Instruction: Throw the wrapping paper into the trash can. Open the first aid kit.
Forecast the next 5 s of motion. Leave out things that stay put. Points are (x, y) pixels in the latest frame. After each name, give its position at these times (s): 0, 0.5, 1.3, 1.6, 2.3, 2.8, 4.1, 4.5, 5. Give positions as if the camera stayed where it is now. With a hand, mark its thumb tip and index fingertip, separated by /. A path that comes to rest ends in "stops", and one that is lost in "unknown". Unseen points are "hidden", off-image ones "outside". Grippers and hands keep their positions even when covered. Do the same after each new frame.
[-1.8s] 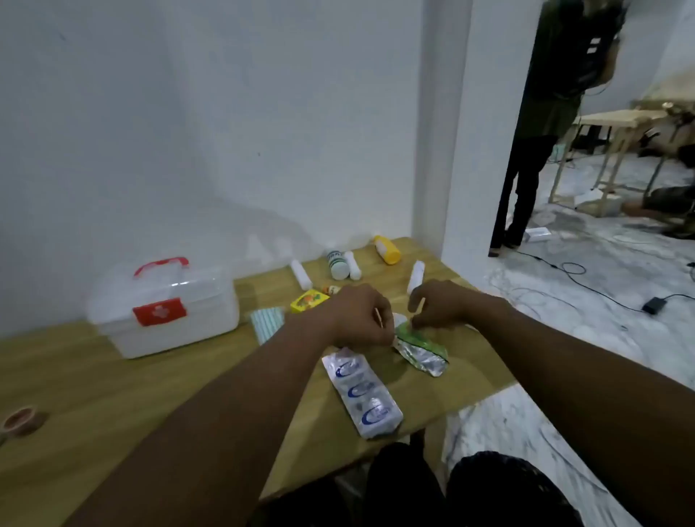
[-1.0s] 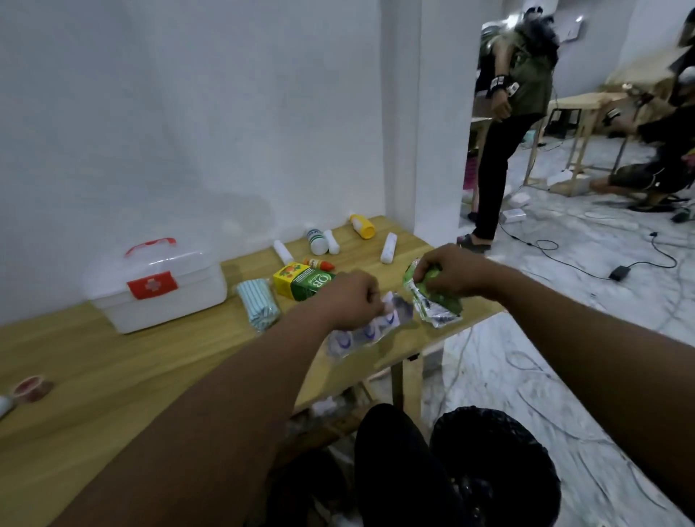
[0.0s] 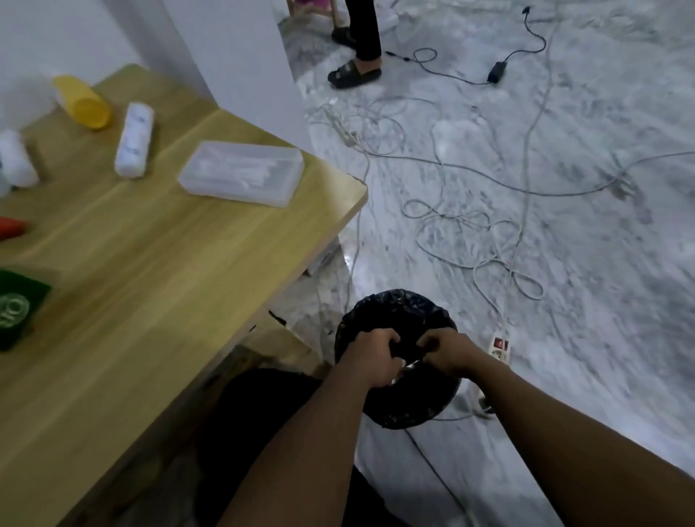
silver and blue wrapper: (400, 404) (380, 425) hidden hidden hidden hidden hidden hidden hidden
green and silver wrapper: (432, 395) (418, 433) hidden hidden hidden hidden hidden hidden hidden
left hand: (406, 362)/(400, 340) (416, 333)/(400, 309) unknown
right hand: (428, 358)/(419, 347) (417, 292)/(406, 286) outside outside outside outside outside unknown

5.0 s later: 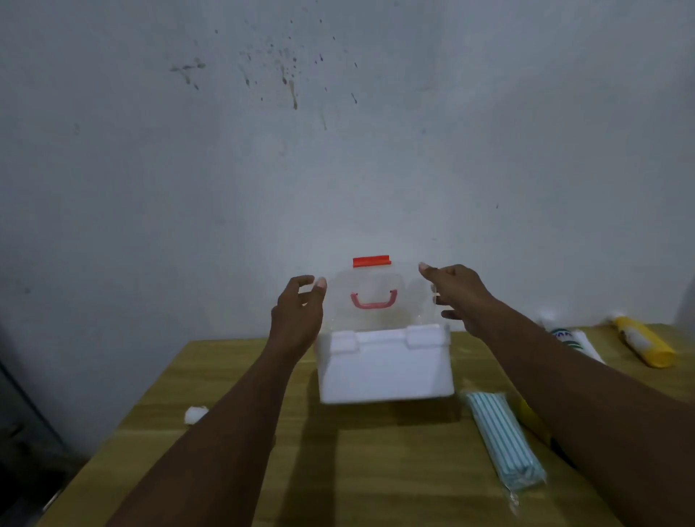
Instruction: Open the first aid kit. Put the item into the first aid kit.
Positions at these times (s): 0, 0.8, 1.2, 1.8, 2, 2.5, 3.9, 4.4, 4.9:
white first aid kit with clear lid and red latch: (384, 353) (396, 425) stops
green and yellow medicine carton: (538, 424) (538, 424) (538, 424) (550, 371) (469, 378) (410, 415) stops
pack of light blue face masks: (505, 439) (505, 439) (505, 439) (505, 439) (505, 439) (505, 439) (499, 329) (441, 419) hidden
left hand: (323, 277)/(318, 280) (330, 311)/(311, 293) (342, 356)/(322, 341) (326, 392)/(320, 363) (322, 382)/(325, 359) (324, 377)/(325, 356) (345, 378)/(333, 356) stops
right hand: (421, 262)/(433, 285) (429, 302)/(434, 297) (479, 366)/(484, 361) (551, 382)/(556, 355) (482, 384)/(459, 355) (415, 413)/(404, 386) (494, 319)/(499, 304) (449, 409)/(425, 387) (418, 431)/(429, 423)

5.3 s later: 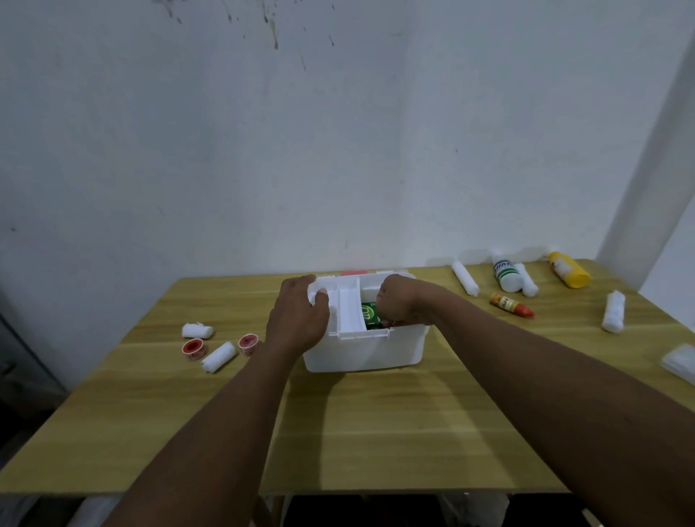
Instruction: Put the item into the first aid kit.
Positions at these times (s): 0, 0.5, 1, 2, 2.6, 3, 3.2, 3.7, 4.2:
small clear plastic case: (681, 362) outside outside (379, 303) (376, 310) hidden hidden hidden hidden
yellow bottle with white cap: (568, 269) (568, 269) (568, 269) (568, 269) (568, 269) (568, 269) (568, 269) (567, 270) (574, 217)
white bottle with green label: (505, 272) (505, 272) (505, 272) (505, 272) (505, 272) (505, 272) (505, 272) (508, 278) (495, 227)
left hand: (322, 287)/(313, 273) (474, 256)/(474, 246) (654, 356)/(653, 354) (314, 282)/(310, 275) (320, 288)/(313, 278) (366, 256)/(359, 243) (456, 238)/(453, 227) (521, 262)/(497, 257) (510, 233)/(489, 220)
right hand: (387, 313)/(385, 312) (524, 259)/(516, 267) outside (395, 310)/(385, 286) (381, 297)/(376, 285) (455, 245)/(444, 239) (554, 236)/(544, 236) (552, 267)/(565, 258) (552, 218)/(569, 207)

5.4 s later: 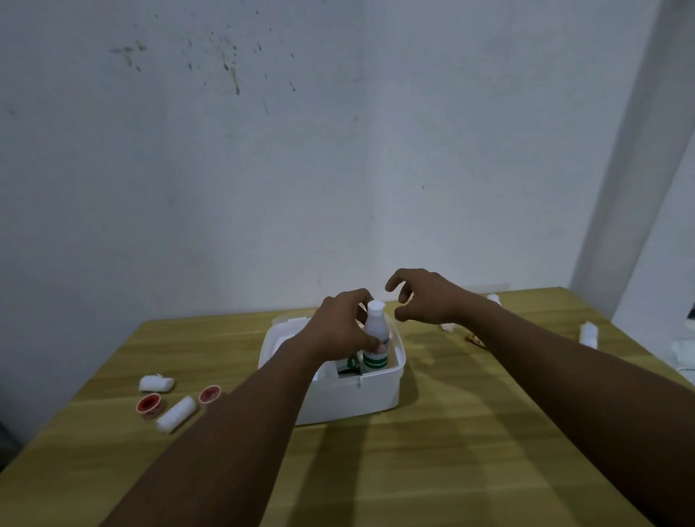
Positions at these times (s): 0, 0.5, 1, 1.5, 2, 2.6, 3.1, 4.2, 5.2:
long white gauze roll: (447, 325) (447, 325) (441, 316) (470, 303) (551, 296) (539, 313) (353, 316) hidden hidden
long white gauze roll: (494, 300) (494, 300) (494, 300) hidden hidden hidden (368, 325) hidden hidden
long white gauze roll with printed wrap: (589, 336) (589, 336) (589, 336) (589, 336) (589, 336) (561, 320) (372, 331) hidden hidden
left hand: (388, 350)/(375, 314) (413, 320)/(383, 311) (440, 299)/(430, 288) (449, 298)/(445, 287) (489, 314)/(482, 302) (461, 315)/(451, 300) (297, 292)/(308, 285) (313, 299)/(324, 293) (427, 291)/(436, 289)
right hand: (396, 316)/(387, 290) (441, 306)/(435, 297) (433, 303)/(443, 293) (474, 305)/(493, 301) (546, 310)/(574, 301) (544, 323)/(552, 318) (364, 317)/(357, 312) (373, 363)/(362, 351) (474, 328)/(474, 316)

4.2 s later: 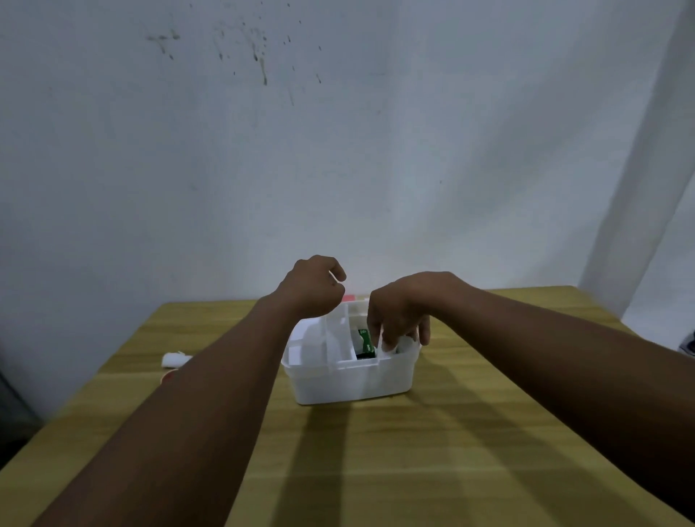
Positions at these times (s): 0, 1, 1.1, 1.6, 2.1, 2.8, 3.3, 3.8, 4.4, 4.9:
small bottle with red cap: (495, 334) (495, 334) (490, 332) (440, 262) (381, 331) (371, 346) stops
short white bandage roll: (199, 388) (199, 388) (199, 388) (199, 388) (199, 388) (199, 388) (199, 388) (199, 388) (205, 386) (158, 347)
left hand: (333, 284)/(344, 279) (443, 281)/(451, 280) (453, 290)/(460, 290) (412, 262)/(420, 260) (305, 283)/(318, 280) (292, 288)/(305, 286) (184, 311)/(198, 303) (170, 374)/(173, 364) (215, 381)/(201, 383) (155, 350)/(155, 350)
right hand: (390, 347)/(378, 336) (486, 320)/(486, 309) (494, 341)/(494, 324) (453, 252)/(448, 254) (378, 327)/(372, 317) (354, 313)/(356, 307) (244, 316)/(242, 317) (223, 376)/(217, 360) (222, 367)/(217, 358) (221, 386)/(218, 372)

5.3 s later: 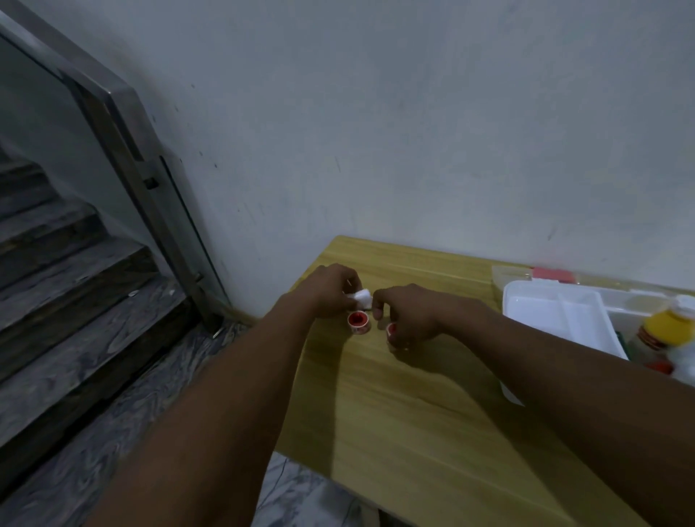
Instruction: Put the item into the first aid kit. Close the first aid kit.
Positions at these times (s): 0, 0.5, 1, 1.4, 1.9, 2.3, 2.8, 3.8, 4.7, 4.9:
white first aid kit with clear lid and red latch: (597, 342) (597, 342) (597, 342) (597, 342) (597, 342) (597, 342) (597, 342) (583, 357) (617, 368) (618, 372)
red and white tape roll: (394, 334) (458, 331) (557, 327) (562, 342) (569, 361) stops
red and white tape roll: (358, 322) (376, 325) (529, 298) (527, 344) stops
short white bandage roll: (361, 299) (336, 312) (423, 321) (458, 302) (512, 263) (541, 280) (549, 315) (523, 296) hidden hidden
left hand: (365, 303)/(356, 294) (343, 318)/(334, 308) (423, 332)/(418, 319) (459, 315)/(448, 301) (511, 281)/(501, 262) (534, 296)/(532, 275) (571, 317)/(540, 295) (514, 261)/(489, 283) (522, 292)/(508, 301) (594, 326)/(516, 298)
right hand: (391, 341)/(377, 318) (378, 344)/(370, 333) (525, 312)/(512, 296) (526, 353)/(508, 317) (568, 356)/(552, 325) (611, 300)/(595, 292) (642, 299)/(625, 292) (666, 287)/(668, 308) outside (685, 375)/(693, 303)

